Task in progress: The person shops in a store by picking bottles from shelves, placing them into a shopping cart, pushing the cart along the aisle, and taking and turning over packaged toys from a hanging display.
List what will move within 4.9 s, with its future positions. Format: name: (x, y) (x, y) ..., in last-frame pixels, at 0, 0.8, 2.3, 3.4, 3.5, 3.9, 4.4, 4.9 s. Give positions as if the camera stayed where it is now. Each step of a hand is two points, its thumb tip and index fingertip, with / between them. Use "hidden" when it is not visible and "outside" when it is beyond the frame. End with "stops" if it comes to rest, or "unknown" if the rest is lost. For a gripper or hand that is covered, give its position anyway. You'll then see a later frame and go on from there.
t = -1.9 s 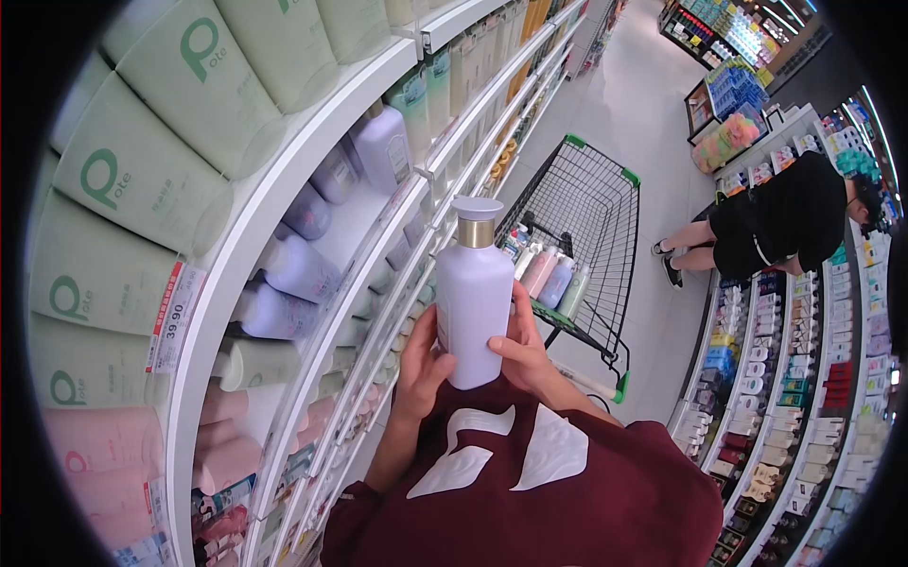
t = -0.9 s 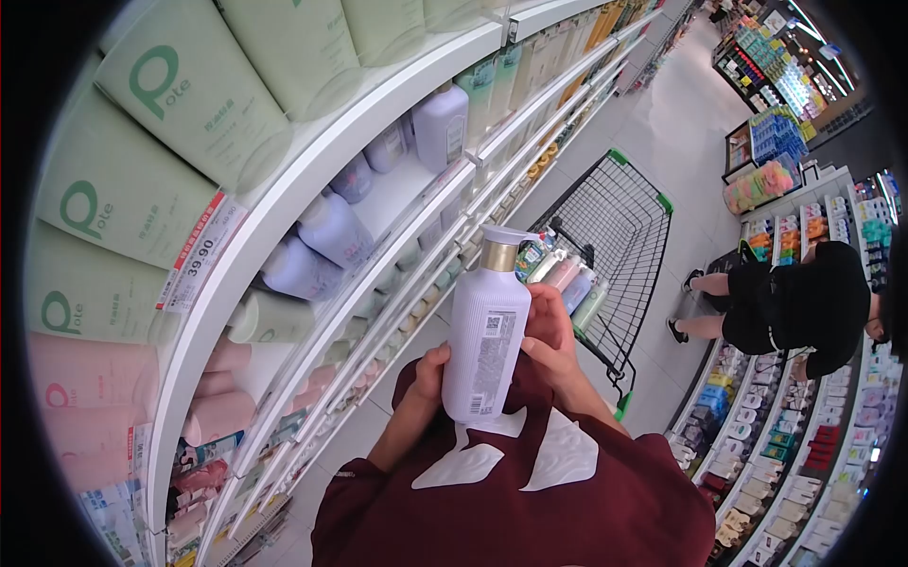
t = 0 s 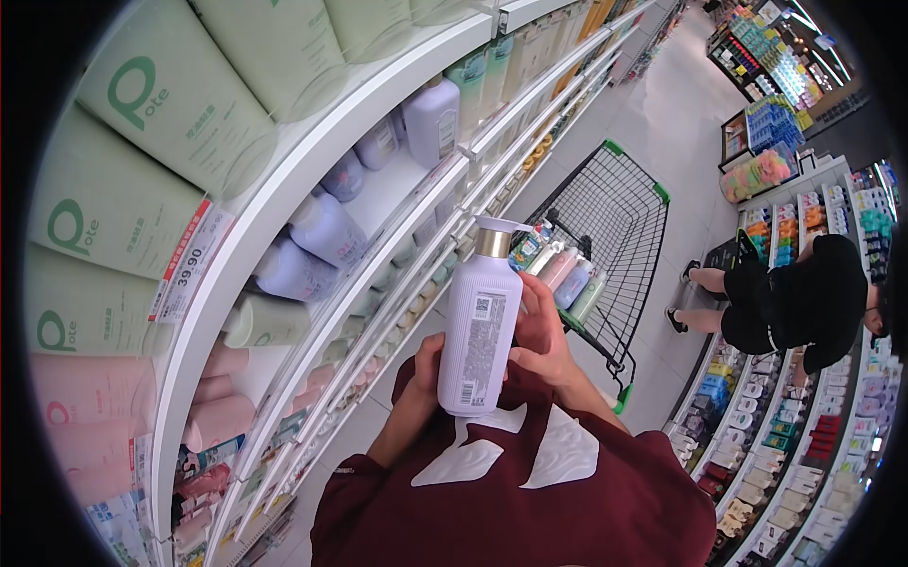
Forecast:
lavender pump bottle with gold collar: (480, 325) (488, 334) (529, 317) (560, 267) (552, 267) (539, 265) (537, 267) (590, 158)
black wire shopping cart with green trim: (596, 262) (596, 262) (596, 262) (601, 223) (596, 228) (592, 223) stops
left hand: (438, 331)/(497, 341) (443, 338)/(501, 348) (544, 346)/(528, 295) (554, 269)/(550, 254) (544, 279)/(540, 268) (544, 274)/(543, 268) stops
right hand: (510, 354)/(520, 271) (530, 318)/(528, 284) (559, 323)/(560, 287) (576, 238)/(577, 244) (566, 238)/(568, 246) (542, 245)/(561, 253) (540, 248)/(549, 262) (564, 280)/(566, 282)

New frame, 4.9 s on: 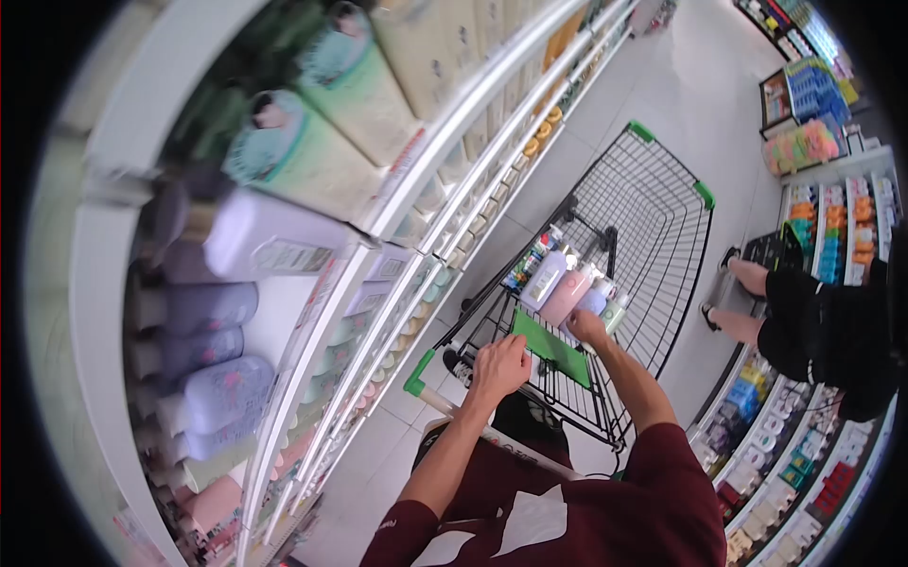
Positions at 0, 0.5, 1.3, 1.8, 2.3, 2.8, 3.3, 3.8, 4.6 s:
black wire shopping cart with green trim: (596, 283) (595, 296) (662, 241) (692, 197) (692, 136) (694, 88) (672, 70) (674, 56) (702, 23)
left hand: (522, 353)/(519, 348) (527, 359)/(525, 348) (556, 323)/(564, 302) (591, 256)/(600, 238) (604, 189)/(615, 170) (626, 154)/(633, 137) (638, 127)/(641, 113) (646, 106)/(644, 101) (580, 212)/(570, 208)
right hand: (567, 322)/(572, 321) (588, 440)/(598, 421) (635, 381)/(649, 356) (673, 319)/(681, 297) (692, 257)/(696, 237) (712, 218)/(712, 198) (719, 193)/(718, 174) (707, 145)/(703, 135) outside

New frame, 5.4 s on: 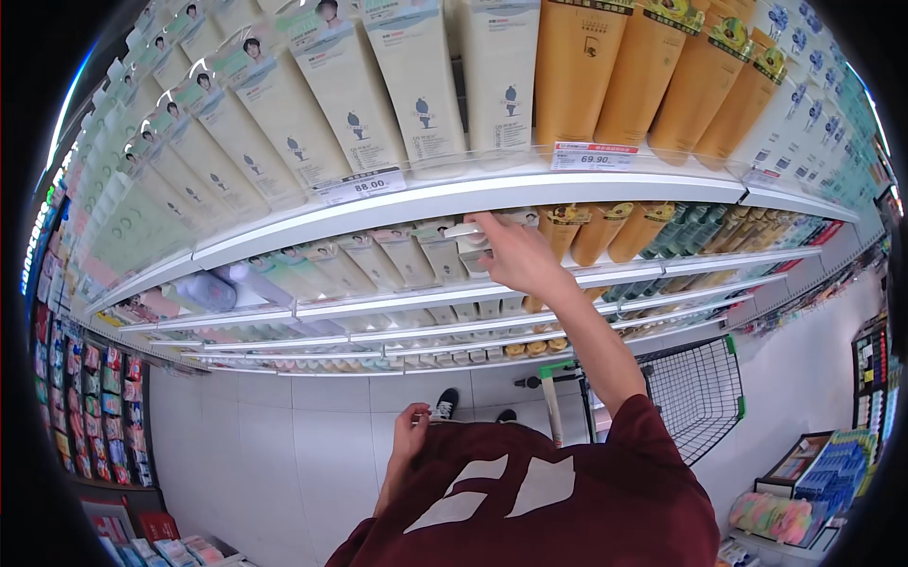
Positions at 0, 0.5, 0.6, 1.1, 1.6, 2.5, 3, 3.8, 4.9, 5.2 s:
cream rectangular pump bottle: (475, 247) (500, 352) (497, 401) (537, 385) (559, 398) (581, 404) (579, 421) (580, 423) stops
left hand: (425, 415)/(427, 408) (455, 393)/(439, 367) (499, 411)/(484, 367) (535, 438)/(549, 413) (550, 446)/(559, 418) (553, 459)/(561, 413) (534, 436)/(551, 443) (528, 446)/(534, 453) (532, 439)/(537, 448) (532, 439)/(538, 447)
right hand: (487, 259)/(473, 219) (527, 376)/(506, 346) (519, 429)/(503, 372) (560, 400)/(567, 359) (574, 423)/(577, 388) (600, 419)/(584, 395) (627, 418)/(576, 401) (627, 417)/(575, 401) stops

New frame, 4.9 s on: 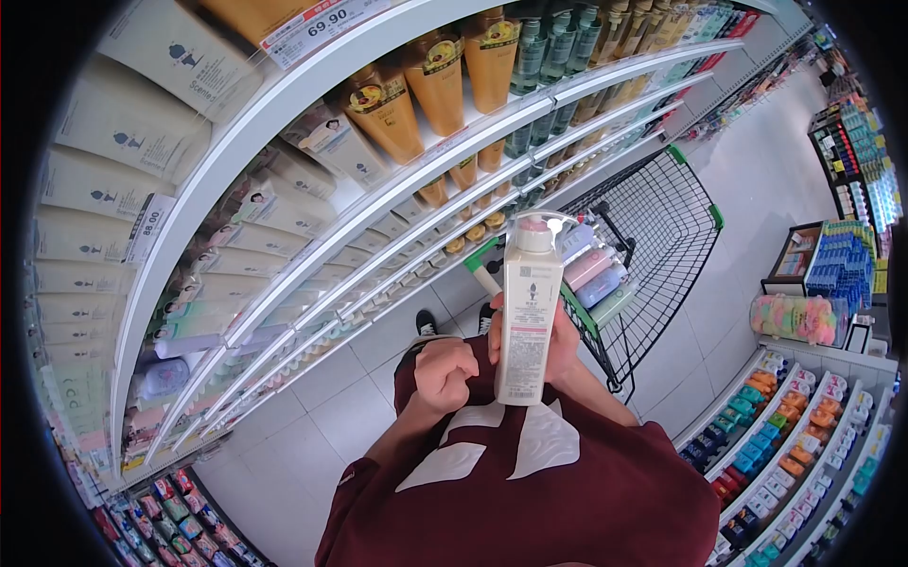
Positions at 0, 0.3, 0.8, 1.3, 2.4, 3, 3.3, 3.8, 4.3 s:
cream rectangular pump bottle: (528, 315) (532, 308) (490, 301) (462, 329) (645, 356) (633, 279) (590, 246) (570, 237) (568, 240)
left hand: (458, 363)/(469, 373) (460, 363)/(469, 371) (485, 334)/(478, 288) (466, 343)/(489, 308) (555, 301)/(550, 286) (545, 335)/(542, 319) (542, 346)/(538, 328) (531, 358)/(535, 343) (530, 359)/(534, 344)
right hand: (566, 297)/(490, 303) (568, 299)/(492, 305) (541, 313)/(511, 272) (525, 313)/(512, 275) (621, 353)/(606, 347) (608, 295)/(603, 297) (566, 262)/(568, 265) (547, 256)/(549, 255) (546, 257)/(561, 266)

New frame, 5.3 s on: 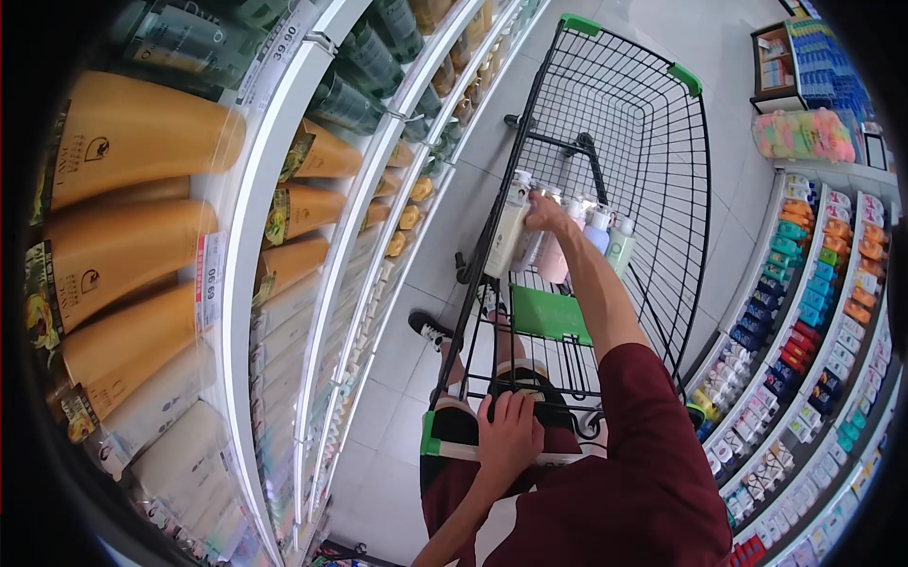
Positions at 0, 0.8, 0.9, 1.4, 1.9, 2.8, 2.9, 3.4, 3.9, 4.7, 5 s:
lavender pump bottle with gold collar: (529, 241) (534, 242) (533, 245) (549, 220) stops
black wire shopping cart with green trim: (589, 227) (593, 229) (593, 230) (594, 220) (611, 190) (631, 153) (629, 154) (626, 160) (625, 165) (635, 179) (635, 179)
cream rectangular pump bottle: (180, 432) (180, 432) (180, 432) (180, 432) (180, 432) (180, 419) (179, 418) (176, 404) (221, 487) (433, 471) (449, 461)
right hand: (528, 222)/(529, 199) (529, 226)/(544, 205) (526, 225)/(538, 203) (548, 263)/(542, 240) (602, 396)/(601, 371) (599, 366)/(606, 328) (599, 367)/(606, 328) (602, 366)/(607, 331) (578, 378)/(573, 351) outside/(392, 566) (448, 553)/(393, 564)

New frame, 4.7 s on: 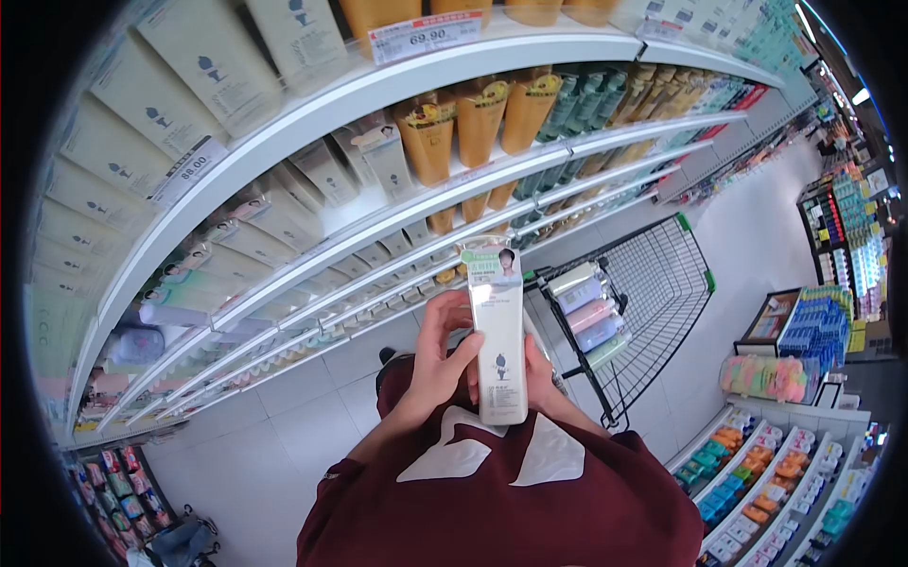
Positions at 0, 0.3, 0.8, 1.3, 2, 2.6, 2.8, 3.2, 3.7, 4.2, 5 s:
cream rectangular pump bottle: (498, 336) (506, 340) (510, 345) (527, 352) (510, 319) (511, 341) (505, 339) (497, 329) (531, 345) (579, 358) (576, 300)
left hand: (479, 337)/(460, 292) (486, 338)/(478, 296) (482, 328)/(491, 295) (505, 332)/(519, 319) (506, 326)/(535, 302) (492, 323)/(526, 332) (485, 324)/(520, 330) (473, 332)/(503, 306) (485, 370)/(520, 350) (571, 342)/(592, 330) (551, 313)/(563, 297)
right hand: (538, 331)/(472, 349) (540, 330)/(479, 344) (544, 334)/(484, 335) (552, 357)/(529, 328) (516, 357)/(551, 322) (519, 358)/(531, 327) (515, 356)/(523, 324) (508, 357)/(540, 323) (514, 366)/(563, 338) (597, 346)/(592, 341) (589, 280)/(582, 292)

